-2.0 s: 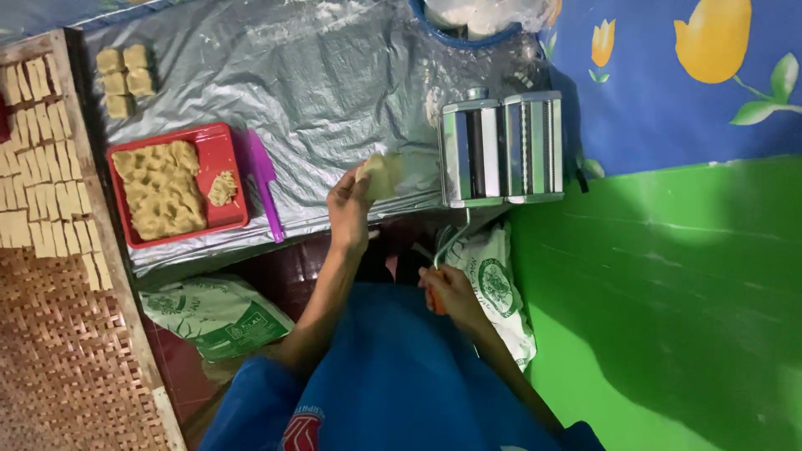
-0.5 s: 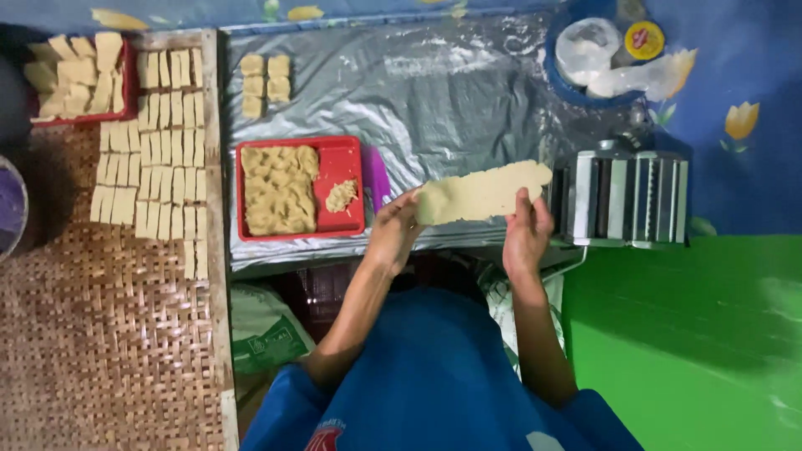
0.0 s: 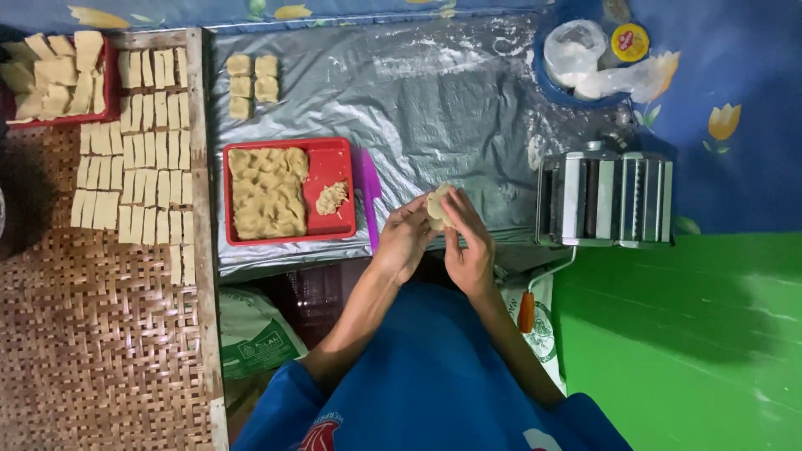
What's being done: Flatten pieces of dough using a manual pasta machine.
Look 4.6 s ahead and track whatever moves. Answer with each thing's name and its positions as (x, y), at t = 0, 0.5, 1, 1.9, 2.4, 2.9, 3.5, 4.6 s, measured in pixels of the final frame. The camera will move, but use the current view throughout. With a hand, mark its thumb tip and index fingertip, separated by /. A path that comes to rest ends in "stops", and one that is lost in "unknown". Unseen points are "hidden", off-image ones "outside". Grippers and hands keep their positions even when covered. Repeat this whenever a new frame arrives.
left hand: (428, 210)/(439, 192) (425, 207)/(432, 192) (419, 198)/(426, 190) (438, 210)/(434, 201) (431, 207)/(430, 203) (432, 206)/(435, 199) (433, 207)/(433, 196) (454, 214)/(447, 216)
right hand: (445, 219)/(439, 196) (429, 223)/(427, 196) (467, 194)/(458, 191) (450, 204)/(453, 196) (448, 206)/(452, 207) (439, 214)/(441, 199) (443, 218)/(453, 207) (439, 234)/(447, 242)

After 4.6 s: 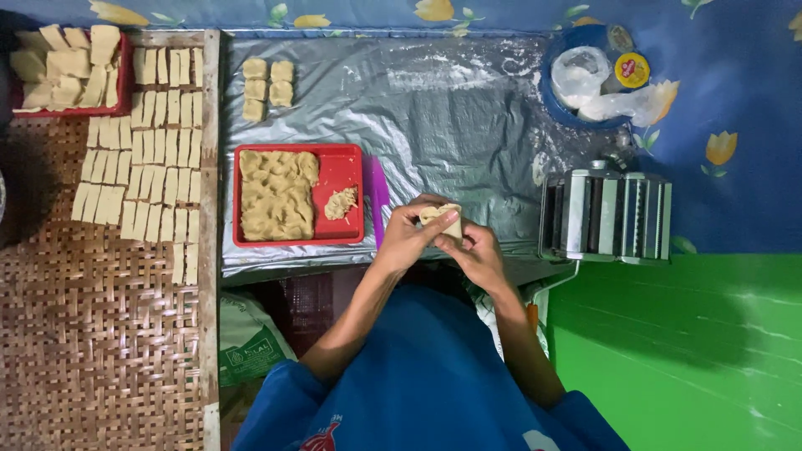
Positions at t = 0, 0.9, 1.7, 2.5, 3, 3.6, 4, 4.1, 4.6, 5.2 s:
left hand: (458, 219)/(452, 221) (448, 213)/(441, 220) (446, 214)/(443, 225) (457, 235)/(455, 222) (449, 228)/(450, 229) (427, 213)/(438, 217) (437, 224)/(426, 203) (434, 223)/(423, 207) (434, 223)/(430, 215) (428, 218)/(428, 220)
right hand: (439, 239)/(446, 248) (423, 240)/(442, 258) (436, 233)/(456, 263) (458, 210)/(461, 214) (453, 201)/(464, 223) (458, 191)/(452, 210) (454, 202)/(451, 204) (441, 217)/(448, 215) (435, 221)/(442, 218) (428, 228)/(436, 218)

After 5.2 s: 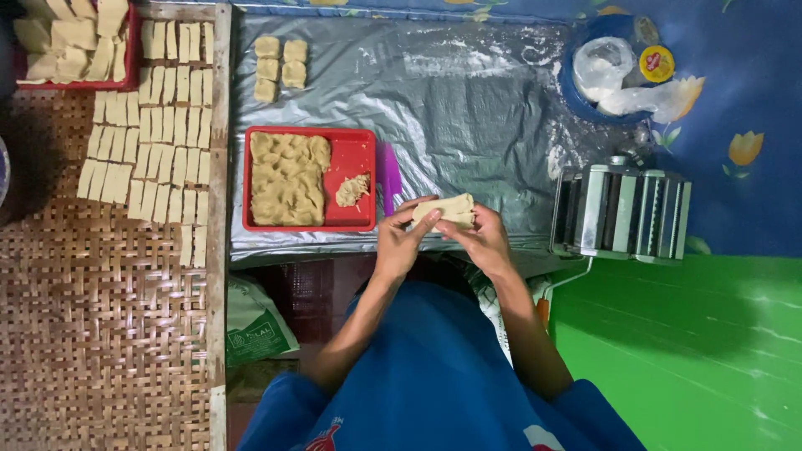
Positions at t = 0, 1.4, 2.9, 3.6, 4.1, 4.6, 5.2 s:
flattened dough sheet: (444, 213) (455, 219) (447, 216) (447, 214) (444, 219) (452, 227) (449, 210)
left hand: (440, 214)/(440, 216) (446, 206)/(449, 209) (450, 214)/(443, 214) (454, 224)/(445, 216) (450, 230)/(445, 216) (453, 236)/(456, 226) (438, 211)/(434, 199)
right hand: (439, 224)/(447, 214) (466, 208)/(466, 204) (445, 221)/(457, 203) (448, 225)/(458, 197) (448, 230)/(455, 206) (490, 217)/(462, 202) (458, 205)/(458, 189)

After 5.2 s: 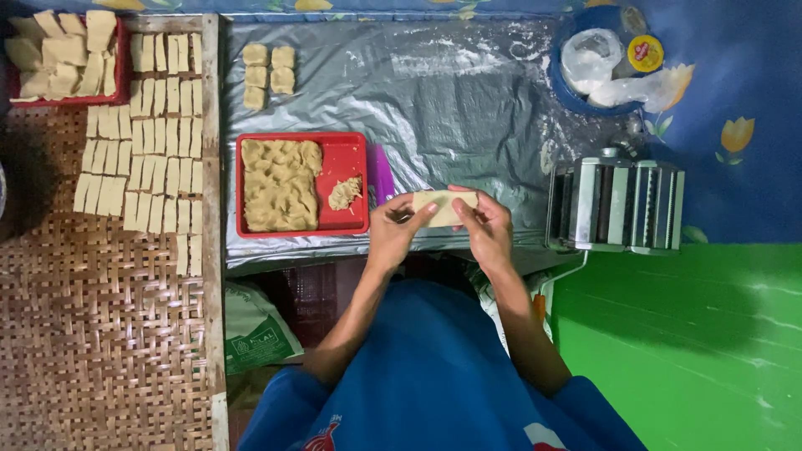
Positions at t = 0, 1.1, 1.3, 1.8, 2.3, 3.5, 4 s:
flattened dough sheet: (444, 208) (440, 216) (435, 218) (437, 221) (445, 213) (507, 229) (584, 211)
left hand: (433, 209)/(428, 198) (446, 213)/(440, 202) (444, 213)/(439, 203) (435, 208)/(433, 203) (421, 201)/(426, 207) (492, 222)/(491, 219) (520, 212)/(523, 199)
right hand: (452, 203)/(452, 186) (463, 199)/(454, 206) (456, 206)/(450, 209) (453, 208)/(452, 210) (444, 215)/(454, 205) (509, 231)/(518, 226) (588, 209)/(593, 214)

